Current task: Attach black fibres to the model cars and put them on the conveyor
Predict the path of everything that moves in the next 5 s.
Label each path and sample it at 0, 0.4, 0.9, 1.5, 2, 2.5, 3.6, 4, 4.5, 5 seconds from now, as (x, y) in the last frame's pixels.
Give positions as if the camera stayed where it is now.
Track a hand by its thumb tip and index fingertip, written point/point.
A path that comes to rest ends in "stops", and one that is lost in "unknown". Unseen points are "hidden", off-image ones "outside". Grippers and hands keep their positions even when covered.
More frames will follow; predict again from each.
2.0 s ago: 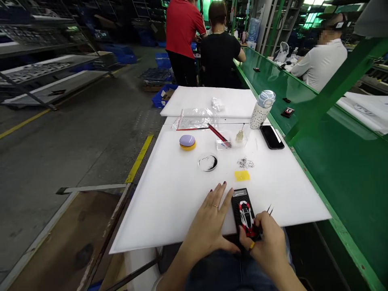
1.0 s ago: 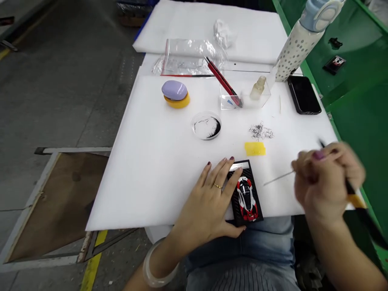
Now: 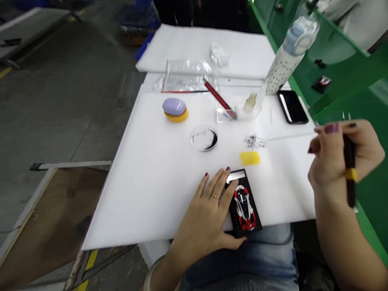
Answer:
red and white model car on black base: (244, 204) (244, 205) (251, 203) (249, 200) (249, 202) (249, 203) (249, 203) (250, 203) (249, 202) (251, 199)
black tweezers with yellow band: (350, 166) (281, 98) (314, 122) (288, 119) (290, 130) (286, 125) (291, 134) (291, 161) (293, 160) (300, 189)
thin glue needle with black head: (292, 136) (260, 89) (252, 85) stops
left hand: (244, 238)/(237, 179) (242, 241)/(238, 181) (259, 246)/(241, 175) (237, 209)/(240, 175) (232, 208)/(237, 177) (230, 210)/(237, 177) (234, 207)/(238, 176) (247, 219)/(237, 177) (247, 216)/(239, 176) (235, 197)/(238, 173)
right hand: (284, 134)/(282, 138) (266, 72)/(269, 86) (280, 111)/(281, 105) (258, 129)/(270, 131) (267, 131)/(270, 135) (262, 131)/(274, 133) (265, 136)/(277, 142) (262, 160)/(278, 165) (269, 161)/(283, 167) (279, 184)/(286, 192)

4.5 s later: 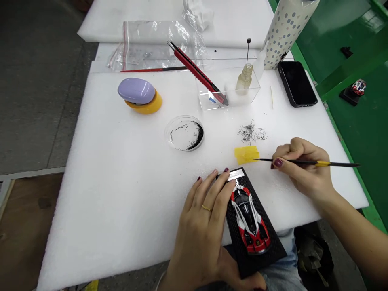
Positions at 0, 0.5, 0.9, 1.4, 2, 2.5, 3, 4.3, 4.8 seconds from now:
red and white model car on black base: (250, 219) (252, 214) (251, 214) (252, 214) (253, 214) (253, 215) (252, 215) (345, 186) outside
red and white model car on black base: (355, 91) (355, 91) (355, 91) (355, 91) (355, 91) (355, 91) (355, 91) (355, 91) outside
black tweezers with yellow band: (308, 162) (323, 210) (312, 211) (309, 214) (308, 215) (308, 215) (308, 215) outside outside
left hand: (248, 239)/(235, 183) (232, 212)/(234, 179) (235, 207)/(235, 179) (232, 205)/(235, 180) (231, 203)/(234, 180) (234, 206)/(234, 180) (235, 207)/(234, 180) (307, 247)/(258, 188) unknown
right hand: (274, 163)/(293, 170) (292, 201)/(300, 209) (284, 207)/(296, 214) (282, 210)/(295, 216) (279, 209)/(294, 217) (279, 210)/(293, 217) (279, 210)/(293, 216) (363, 203)/(387, 208) outside

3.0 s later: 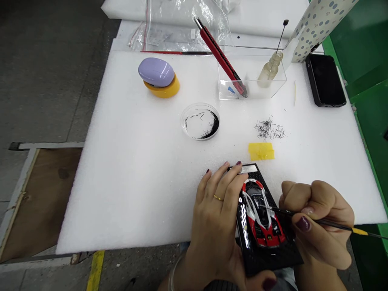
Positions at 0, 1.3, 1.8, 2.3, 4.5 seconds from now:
red and white model car on black base: (263, 214) (365, 199) outside outside hidden
red and white model car on black base: outside outside outside (367, 221) (249, 217)
black tweezers with yellow band: (331, 224) outside outside (368, 249) hidden
left hand: (245, 203)/(246, 176) (319, 256)/(275, 187) unknown
right hand: (297, 214)/(310, 222) (385, 219)/outside outside (343, 217)/(365, 223) unknown

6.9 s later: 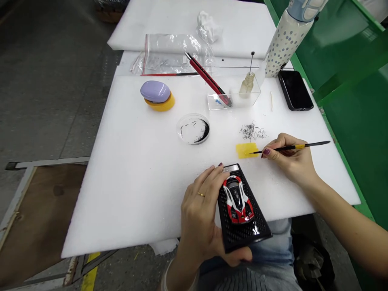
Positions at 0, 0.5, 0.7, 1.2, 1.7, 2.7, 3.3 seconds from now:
red and white model car on black base: (239, 203) (241, 199) stops
black tweezers with yellow band: (292, 147) (304, 164) (293, 174) (287, 179) (287, 179) (289, 181) (291, 180)
left hand: (233, 215)/(229, 175) (255, 249)/(231, 172) (250, 230)/(231, 172) (231, 191)/(233, 171) (235, 192)/(233, 171) (237, 193)/(232, 171) (260, 249)/(233, 173)
right hand: (260, 152)/(269, 154) (281, 160)/(288, 169) (277, 174)/(279, 183) (269, 176)/(276, 188) (267, 178)/(274, 190) (266, 178)/(276, 191) (273, 176)/(281, 187)

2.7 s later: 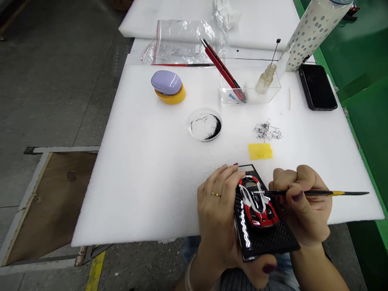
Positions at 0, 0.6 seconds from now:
left hand: (250, 199)/(245, 174) (282, 270)/(246, 176)
right hand: (288, 187)/(297, 202) (298, 186)/(305, 198)

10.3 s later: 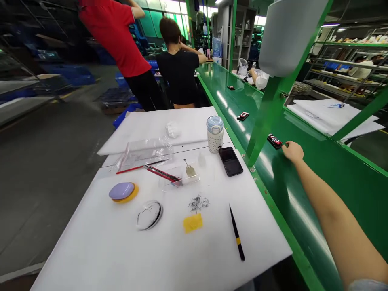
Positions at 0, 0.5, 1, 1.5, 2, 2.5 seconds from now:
red and white model car on black base: (275, 141) (283, 151) outside (185, 283) stops
thin glue needle with black head: (186, 163) (186, 163) (186, 163) (187, 162) (190, 255) (199, 266)
right hand: (282, 146)/(286, 145) (278, 156)/(286, 158) outside (187, 165)/(193, 166) (201, 221)/(211, 239) (205, 239)/(213, 258)

